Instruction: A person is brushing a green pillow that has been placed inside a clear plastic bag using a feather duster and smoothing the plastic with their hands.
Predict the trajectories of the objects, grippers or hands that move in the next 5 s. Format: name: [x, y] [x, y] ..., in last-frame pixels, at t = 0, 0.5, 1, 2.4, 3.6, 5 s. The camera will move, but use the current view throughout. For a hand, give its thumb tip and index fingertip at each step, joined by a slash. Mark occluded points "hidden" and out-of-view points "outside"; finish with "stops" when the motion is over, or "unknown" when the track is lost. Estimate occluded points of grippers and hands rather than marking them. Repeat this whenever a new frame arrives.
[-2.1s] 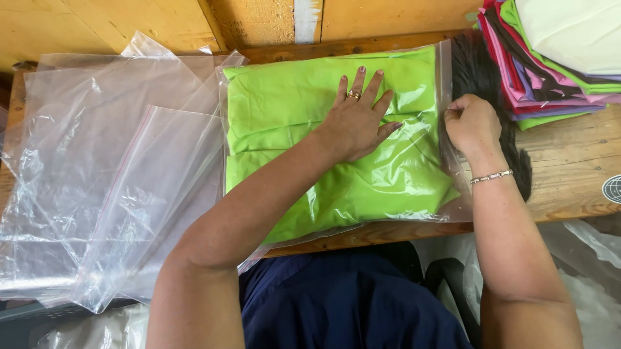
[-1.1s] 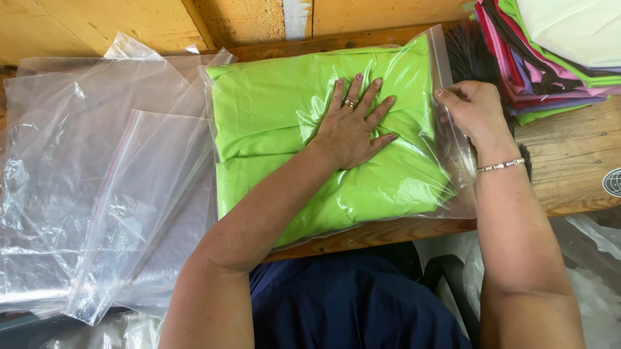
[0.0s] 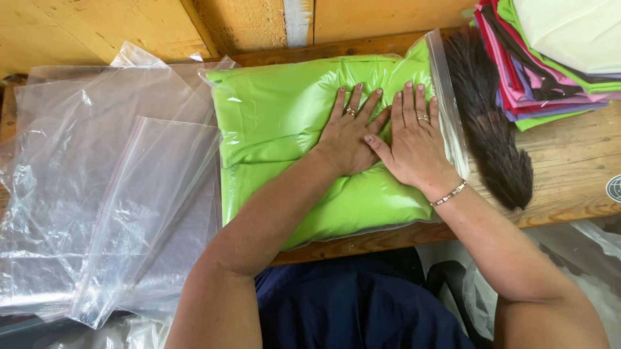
left hand: [392, 146]/[391, 109] [393, 146]/[392, 109] [398, 141]/[393, 105] [385, 135]/[378, 109] [409, 93]/[407, 99] [416, 98]/[402, 110]
right hand: [365, 139]/[397, 97] [368, 137]/[396, 98] [428, 99]/[440, 82] [435, 96]/[435, 94] [408, 106]/[416, 99] [410, 112]/[415, 108]

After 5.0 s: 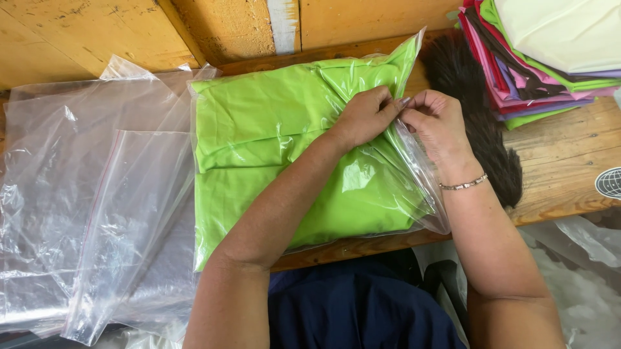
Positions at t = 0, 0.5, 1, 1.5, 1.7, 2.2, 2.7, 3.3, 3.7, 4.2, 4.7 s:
left hand: [403, 102]/[390, 113] [399, 106]/[391, 115] [403, 88]/[396, 113] [405, 106]/[397, 72] [404, 110]/[396, 76] [407, 113]/[397, 80] [409, 113]/[396, 82] [409, 115]/[397, 81] [409, 113]/[396, 81] [408, 113]/[395, 82] [383, 80]/[380, 59]
right hand: [398, 115]/[404, 110] [406, 112]/[403, 111] [413, 111]/[407, 110] [441, 108]/[439, 104] [441, 109]/[438, 105] [445, 109]/[438, 104] [424, 108]/[437, 110] [420, 111]/[427, 115] [426, 115]/[436, 106] [419, 115]/[432, 97] [363, 130]/[392, 93]

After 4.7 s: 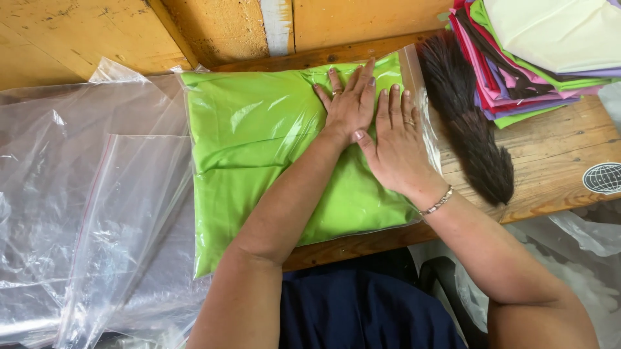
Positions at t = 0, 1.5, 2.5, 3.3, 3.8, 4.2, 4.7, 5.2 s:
left hand: [374, 79]/[371, 59] [322, 104]/[300, 71] [321, 106]/[299, 73] [346, 119]/[338, 89] [347, 125]/[341, 93] [346, 123]/[338, 94] [393, 116]/[385, 92] [399, 106]/[394, 87]
right hand: [356, 129]/[384, 92] [348, 148]/[372, 107] [295, 222]/[306, 164] [295, 223]/[307, 166] [331, 162]/[347, 125] [338, 160]/[356, 122] [340, 159]/[360, 116] [339, 160]/[357, 122]

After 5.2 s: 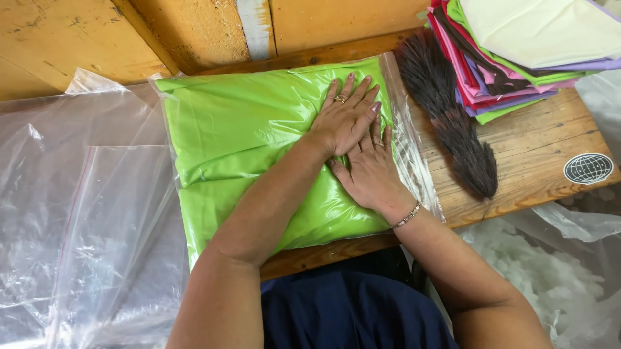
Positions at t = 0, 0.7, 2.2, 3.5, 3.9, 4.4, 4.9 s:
left hand: [382, 106]/[377, 87] [391, 126]/[384, 93] [391, 124]/[384, 91] unknown
right hand: [326, 162]/[342, 123] [412, 95]/[417, 94] [402, 97]/[404, 96] [395, 85]/[397, 90] [398, 85]/[398, 82] [400, 89]/[400, 90] [400, 93]/[399, 92]

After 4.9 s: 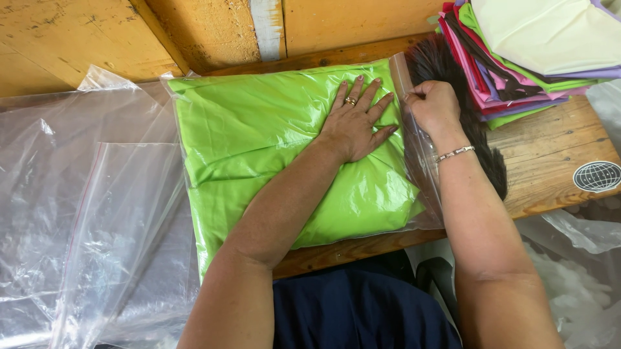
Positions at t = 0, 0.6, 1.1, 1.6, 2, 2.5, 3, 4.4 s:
left hand: [399, 128]/[392, 95] [399, 129]/[393, 96] [399, 128]/[393, 95] [398, 127]/[393, 95] [398, 127]/[393, 95] [399, 127]/[393, 95] [398, 126]/[392, 95] [387, 105]/[387, 88]
right hand: [409, 97]/[408, 96] [411, 103]/[412, 102] [414, 111]/[417, 106] [416, 117]/[419, 113] [417, 125]/[419, 120] [420, 132]/[420, 128] [414, 134]/[418, 131] [333, 202]/[364, 158]

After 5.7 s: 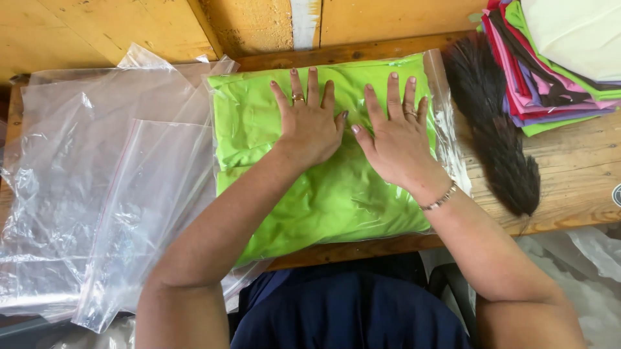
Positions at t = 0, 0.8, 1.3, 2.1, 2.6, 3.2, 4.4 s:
dark feather duster: [493, 126] [493, 126] [493, 126] [498, 85] [410, 84] [440, 108] [369, 140]
left hand: [347, 112]/[329, 81] [342, 114]/[328, 83] [343, 115]/[329, 83] [350, 168]/[338, 145] [373, 220]/[353, 173] [356, 207]/[316, 155] [318, 215]/[301, 150]
right hand: [354, 125]/[367, 85] [346, 119]/[365, 86] [347, 117]/[365, 85] [510, 144]/[514, 141] [435, 125]/[435, 111] [441, 149]/[458, 147] [411, 190]/[406, 175]

